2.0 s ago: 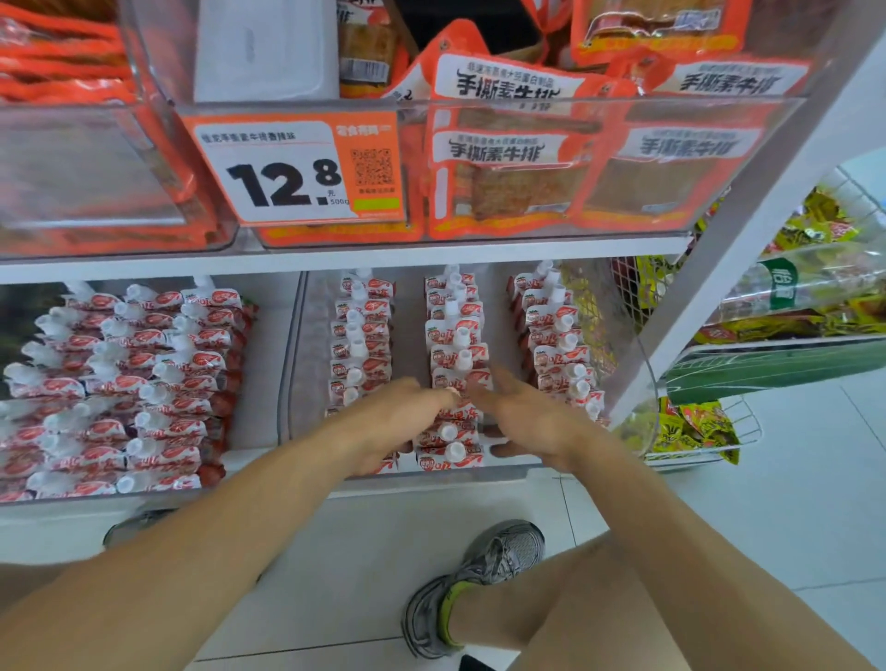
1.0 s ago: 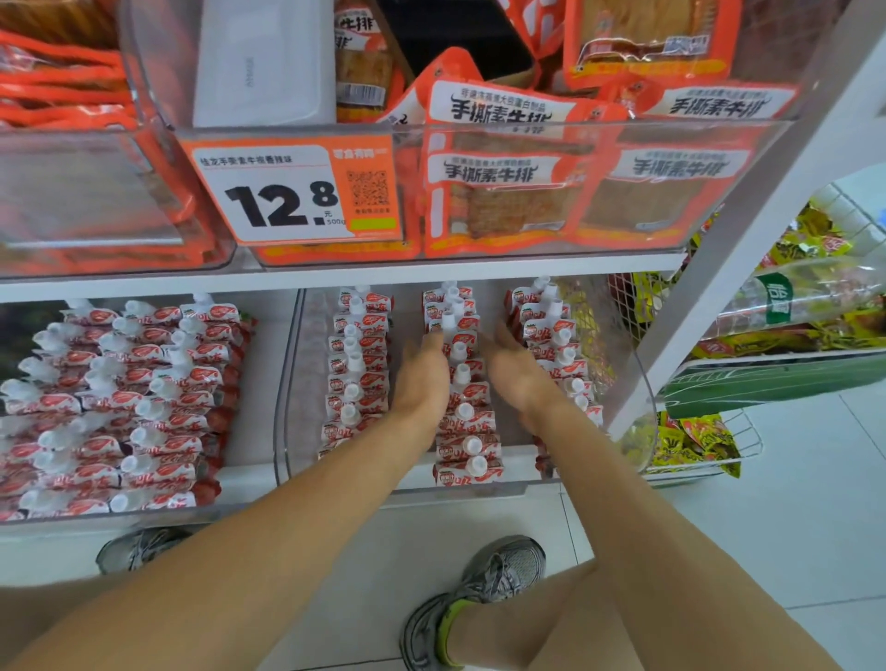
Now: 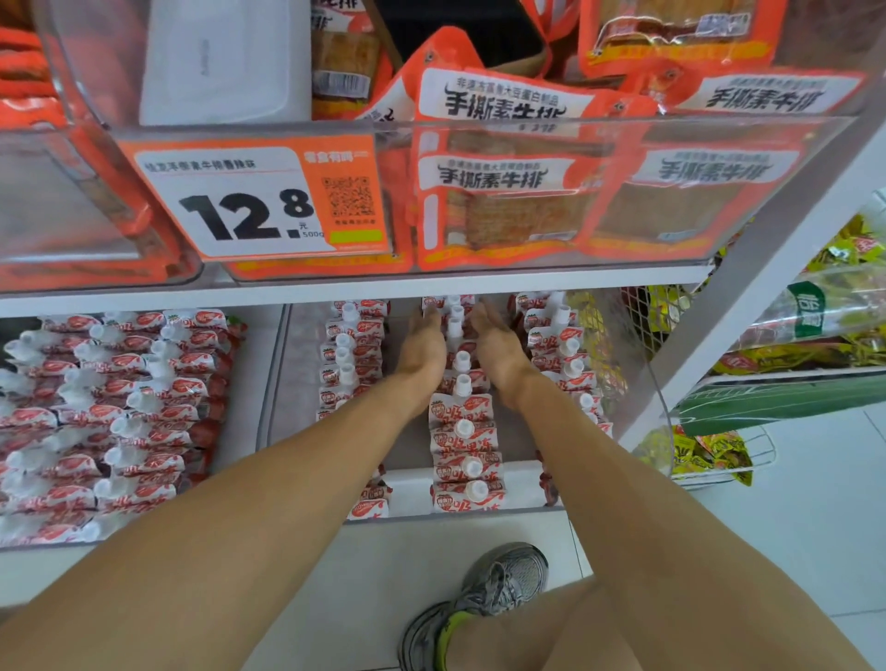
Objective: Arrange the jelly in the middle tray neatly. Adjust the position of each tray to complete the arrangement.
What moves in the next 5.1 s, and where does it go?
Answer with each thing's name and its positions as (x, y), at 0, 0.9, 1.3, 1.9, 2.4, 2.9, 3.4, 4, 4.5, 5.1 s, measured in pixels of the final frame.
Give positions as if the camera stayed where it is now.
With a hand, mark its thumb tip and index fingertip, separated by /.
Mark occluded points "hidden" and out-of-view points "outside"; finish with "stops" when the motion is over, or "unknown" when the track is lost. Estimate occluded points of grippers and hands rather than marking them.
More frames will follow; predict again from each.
clear plastic tray: (464, 401) (464, 401) (464, 401) (459, 403) (447, 406) (448, 403) (448, 403) (462, 403) (465, 371) (466, 368)
row of red-and-white jelly pouches: (461, 398) (457, 392) (459, 393) (441, 370) stops
row of red-and-white jelly pouches: (352, 380) (352, 380) (352, 380) (354, 396) (350, 403) (337, 403) (331, 406) (340, 375) stops
left hand: (430, 305)/(431, 306) (475, 449)/(470, 443) (469, 455)/(481, 451) (294, 464)/(267, 378) (295, 470)/(250, 379) (299, 465)/(257, 379) (300, 471)/(256, 381) (413, 569)/(426, 512) (387, 491)/(423, 456) (236, 490)/(249, 441)
right hand: (478, 303)/(479, 296) (471, 427)/(464, 423) (470, 432)/(473, 452) (364, 306)/(364, 316) (361, 324)/(392, 335) (338, 403)/(321, 428) (320, 432)/(334, 429) (479, 528)/(495, 505) (503, 452)/(495, 448) (424, 449)/(419, 425)

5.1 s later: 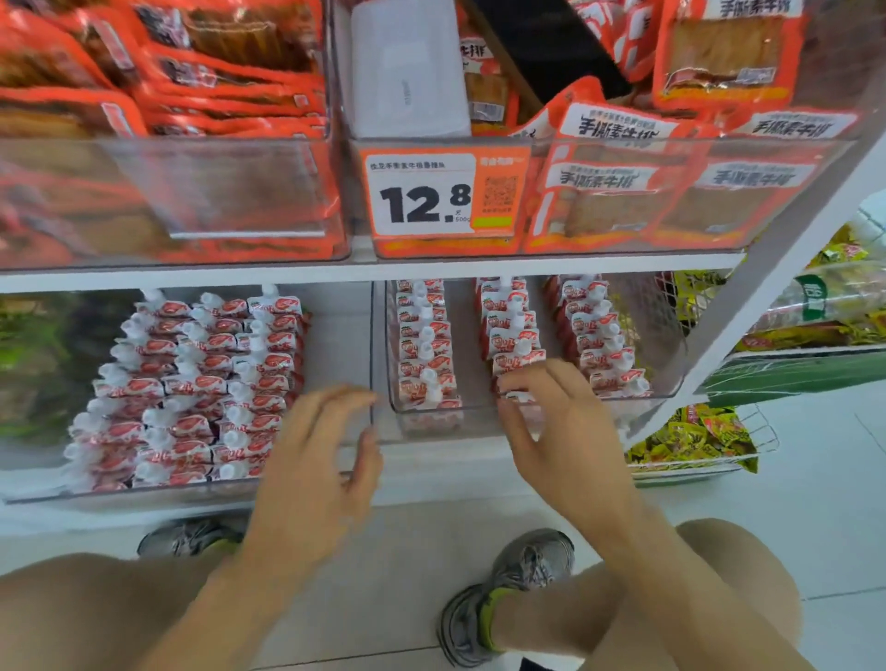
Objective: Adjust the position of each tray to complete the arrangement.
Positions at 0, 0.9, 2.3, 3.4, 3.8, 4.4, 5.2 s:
clear plastic tray: (221, 394) (221, 394) (221, 394) (197, 389) (195, 391) (201, 391) (217, 388)
row of red-and-white jelly pouches: (263, 383) (252, 383) (294, 385) (305, 386) (341, 381) (334, 381) (352, 383)
left hand: (370, 429)/(373, 393) (221, 472)/(247, 427) (258, 359)/(271, 300) (277, 310)/(306, 330) (313, 299)/(336, 319) (314, 397)/(315, 441) (324, 309)/(344, 325)
right hand: (509, 403)/(505, 384) (212, 494)/(218, 402) (265, 379)/(276, 305) (365, 387)/(364, 334) (362, 385)/(361, 335) (354, 392)/(360, 344) (366, 448)/(362, 393)

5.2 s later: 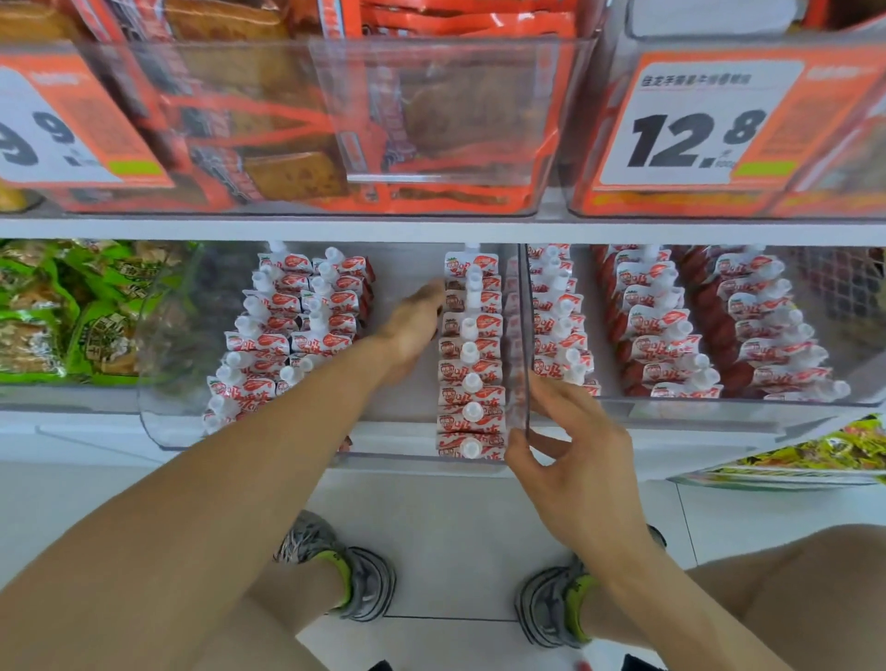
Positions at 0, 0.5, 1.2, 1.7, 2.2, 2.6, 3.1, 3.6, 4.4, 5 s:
row of red-and-white jelly pouches: (323, 343) (323, 343) (323, 343) (323, 343) (319, 341) (323, 350) (353, 350) (367, 349) (381, 350) (380, 352)
left hand: (452, 273)/(461, 292) (459, 241)/(466, 275) (455, 382)/(440, 422) (292, 443)/(301, 351) (299, 422)/(312, 389) (323, 422)/(332, 393) (321, 338)/(318, 321) (347, 335)/(347, 306) (348, 259)/(379, 274) (331, 241)/(384, 276)
right hand: (510, 434)/(511, 373) (510, 431)/(511, 370) (513, 430)/(520, 366) (420, 401)/(414, 343) (310, 438)/(305, 363) (338, 442)/(322, 372) (363, 332)/(355, 286) (357, 340)/(337, 284) (388, 301)/(363, 280) (391, 256)/(360, 283)

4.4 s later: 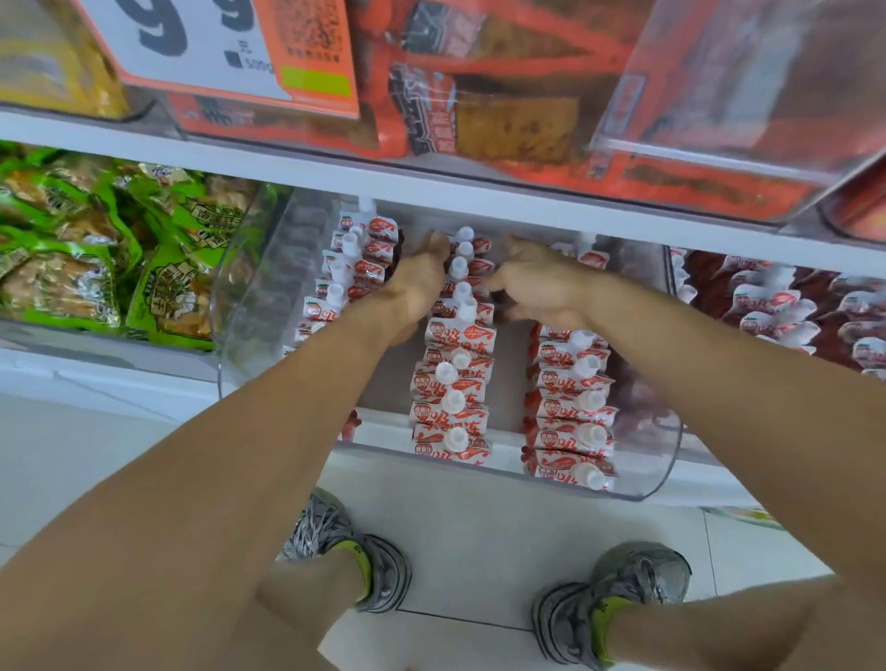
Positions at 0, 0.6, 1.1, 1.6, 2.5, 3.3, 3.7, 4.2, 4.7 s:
left hand: (443, 237)/(473, 258) (436, 214)/(483, 263) (461, 299)/(492, 333) (445, 320)/(448, 375) (453, 348)/(428, 408) (447, 294)/(462, 326) (434, 267)/(438, 296) (447, 239)/(467, 254) (457, 245)/(465, 253)
right hand: (487, 292)/(460, 264) (501, 241)/(452, 266) (503, 297)/(443, 340) (493, 326)/(448, 370) (485, 323)/(441, 354) (465, 303)/(446, 328) (480, 285)/(477, 303) (490, 259)/(501, 242) (488, 265)/(478, 259)

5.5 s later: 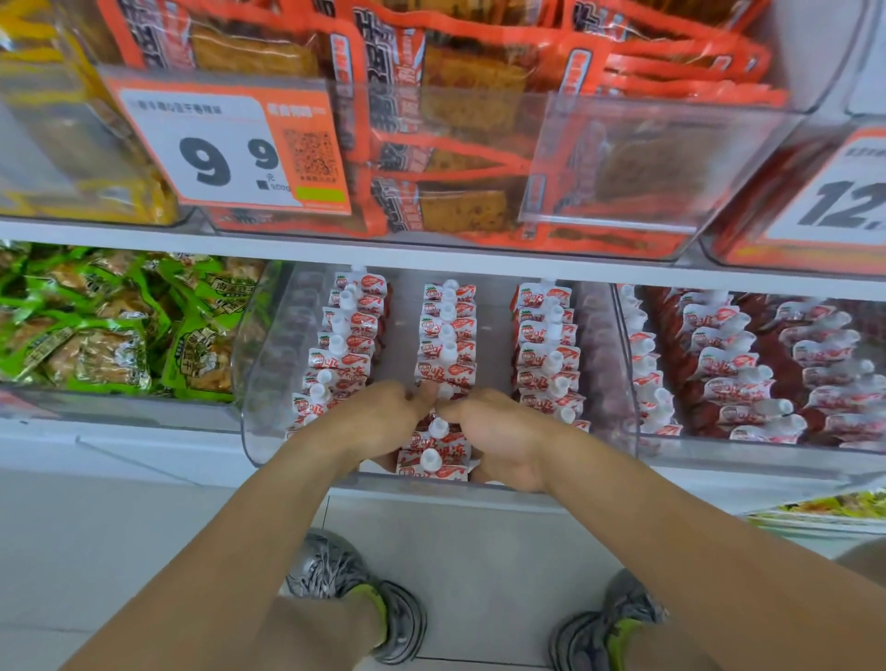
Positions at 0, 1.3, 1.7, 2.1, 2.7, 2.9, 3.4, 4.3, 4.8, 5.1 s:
row of red-and-white jelly pouches: (443, 380) (442, 378) (418, 375) (418, 375) (418, 375) (418, 375) (418, 375) (435, 366) (437, 367) (451, 366)
row of red-and-white jelly pouches: (339, 362) (339, 362) (339, 362) (340, 369) (331, 368) (328, 371) (315, 369) (337, 354) stops
left hand: (439, 378)/(432, 417) (445, 383)/(396, 437) (410, 372)/(391, 418) (258, 408)/(263, 391) (273, 419)/(283, 412) (274, 431)/(282, 402) (272, 424)/(285, 398) (417, 398)/(406, 428) (423, 388)/(416, 418) (421, 446)/(404, 425)
right hand: (425, 401)/(412, 408) (458, 409)/(457, 434) (457, 351)/(462, 322) (361, 270)/(355, 295) (330, 318)/(344, 328) (308, 327)/(327, 335) (275, 386)/(257, 406) (441, 440)/(419, 386) (437, 430)/(426, 387) (466, 451)/(461, 394)

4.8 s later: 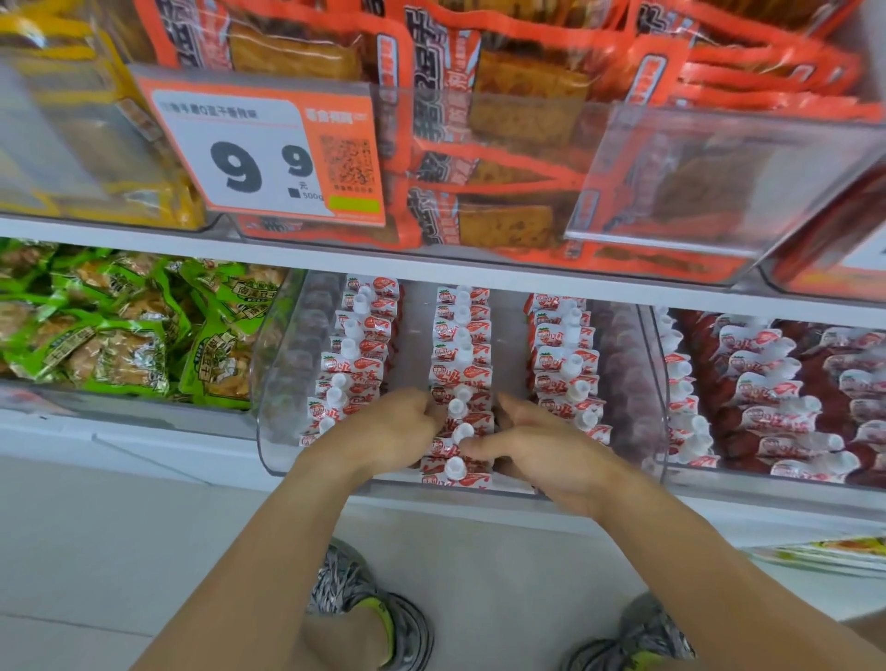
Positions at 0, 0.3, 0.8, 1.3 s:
clear plastic tray: (461, 390) (461, 390) (473, 378) (471, 365)
row of red-and-white jelly pouches: (461, 385) (479, 387) stops
left hand: (443, 403)/(434, 434) (441, 468)/(424, 443) (373, 464)/(402, 450) (393, 455)/(417, 440)
right hand: (458, 450)/(447, 404) (490, 477)/(486, 415) (499, 479)/(509, 473) (507, 445)/(502, 438)

